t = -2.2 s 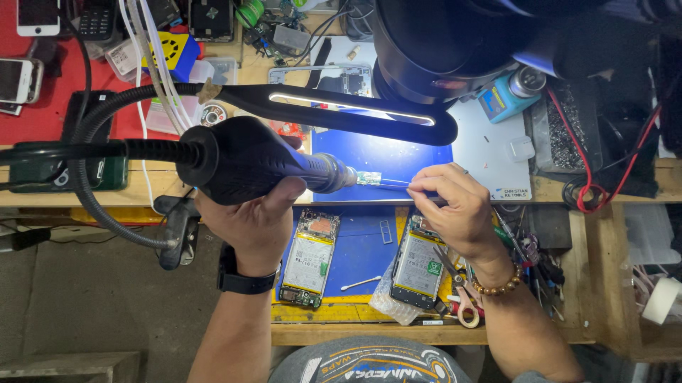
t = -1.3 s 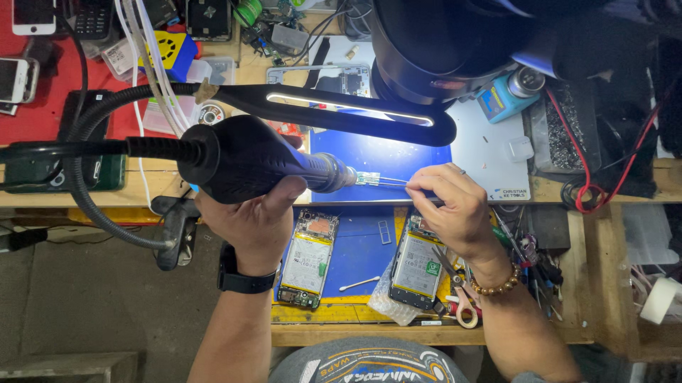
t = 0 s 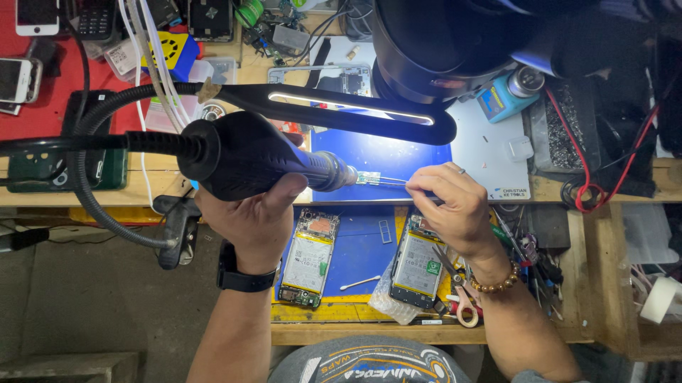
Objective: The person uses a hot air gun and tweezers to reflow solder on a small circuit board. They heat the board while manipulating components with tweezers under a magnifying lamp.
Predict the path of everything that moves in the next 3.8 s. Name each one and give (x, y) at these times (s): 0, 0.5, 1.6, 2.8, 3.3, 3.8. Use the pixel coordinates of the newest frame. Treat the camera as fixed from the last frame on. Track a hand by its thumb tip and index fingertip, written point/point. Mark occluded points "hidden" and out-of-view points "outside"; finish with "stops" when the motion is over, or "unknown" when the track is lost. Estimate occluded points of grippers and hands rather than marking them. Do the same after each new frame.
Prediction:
left hand: (308, 187)/(272, 146) (310, 185)/(267, 140) (306, 184)/(268, 145) (305, 183)/(261, 143) (317, 181)/(266, 133) (314, 185)/(266, 139)

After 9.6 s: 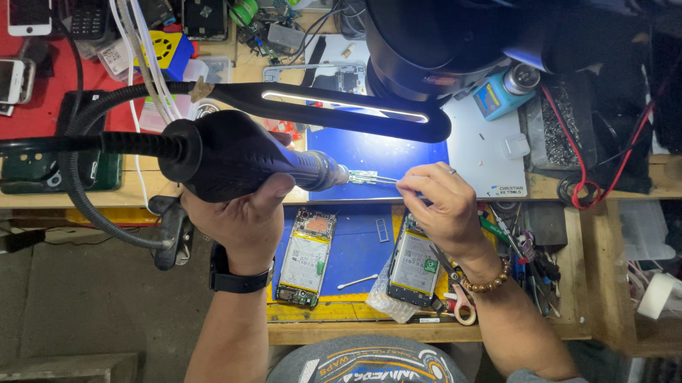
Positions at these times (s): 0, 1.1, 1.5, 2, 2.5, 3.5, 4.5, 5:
black hot air gun: (245, 159) (254, 153) (264, 155) (253, 155) (255, 157) (246, 157) (247, 155) (245, 161)
left hand: (296, 186)/(260, 148) (307, 177)/(272, 143) (314, 182)/(281, 146) (305, 183)/(261, 140) (307, 184)/(263, 139) (298, 185)/(259, 141) (296, 183)/(264, 144) (294, 183)/(266, 147)
right hand: (402, 187)/(402, 184) (414, 181)/(416, 180) stops

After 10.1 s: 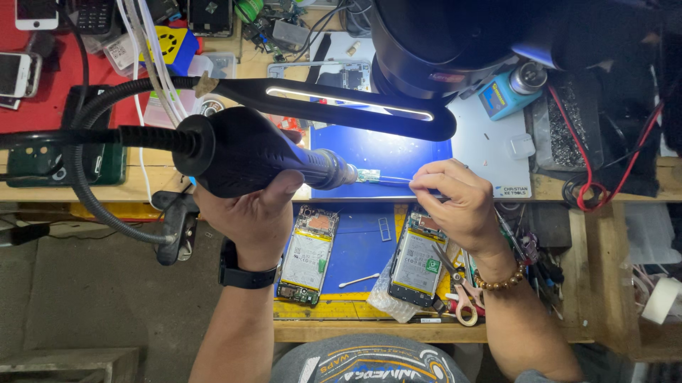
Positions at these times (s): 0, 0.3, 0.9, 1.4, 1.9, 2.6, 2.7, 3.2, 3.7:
black hot air gun: (258, 155) (257, 155) (259, 154) (257, 154) (258, 157) (256, 158) (266, 158) (254, 154) (245, 150)

